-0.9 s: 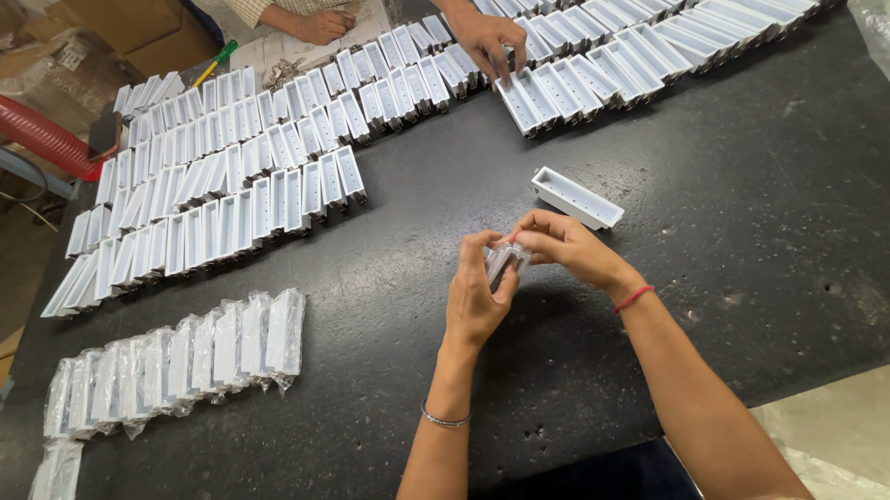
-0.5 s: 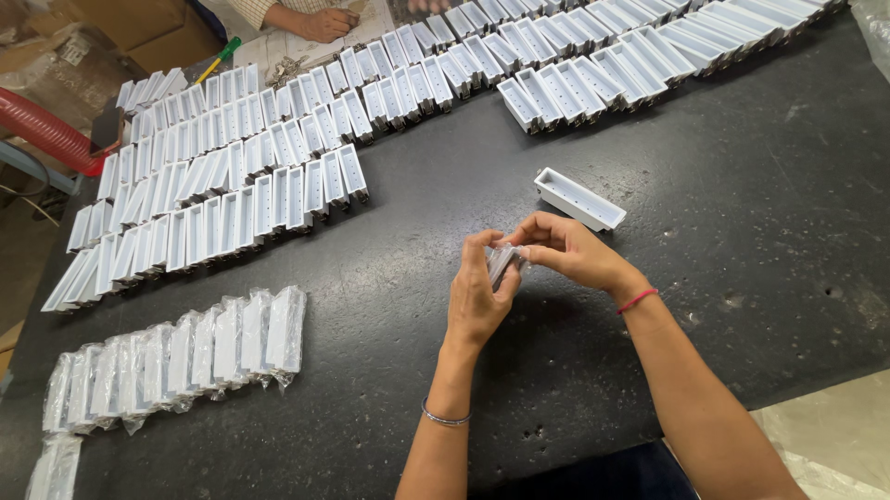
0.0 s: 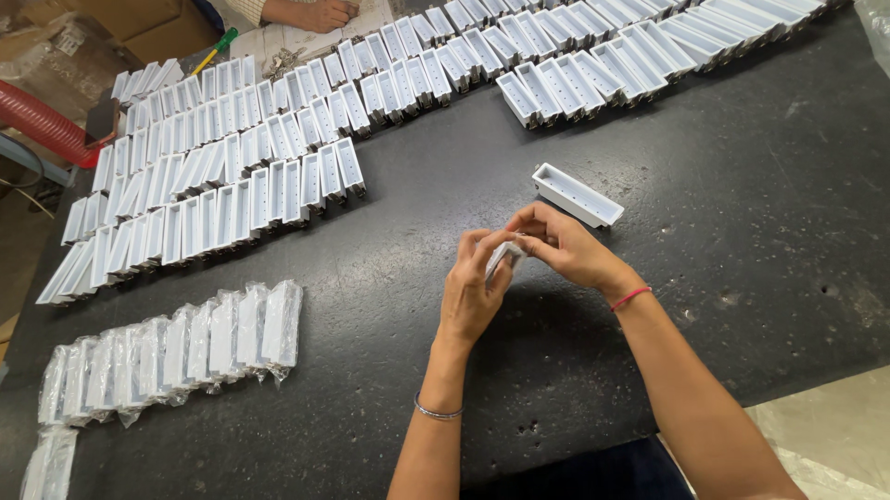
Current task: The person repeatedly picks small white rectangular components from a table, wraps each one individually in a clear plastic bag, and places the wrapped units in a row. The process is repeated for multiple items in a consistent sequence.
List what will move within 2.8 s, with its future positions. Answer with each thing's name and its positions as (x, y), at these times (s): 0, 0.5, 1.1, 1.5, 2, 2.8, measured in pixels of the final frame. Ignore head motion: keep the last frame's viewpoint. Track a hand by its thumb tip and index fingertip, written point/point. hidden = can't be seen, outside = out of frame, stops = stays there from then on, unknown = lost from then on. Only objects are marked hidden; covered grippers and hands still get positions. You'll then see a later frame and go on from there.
white rectangular component in clear plastic bag: (501, 258) (497, 257) (508, 241) (288, 382) (83, 463) hidden
left hand: (508, 259)/(508, 228) (508, 260)/(491, 228) (518, 262)/(500, 214) (306, 390)/(285, 360) (97, 429)/(77, 414) (290, 294)/(280, 282)
right hand: (519, 241)/(511, 231) (518, 245)/(513, 240) (520, 225)/(523, 218) (507, 246)/(501, 233) (512, 254)/(507, 252) (474, 292)/(471, 287)

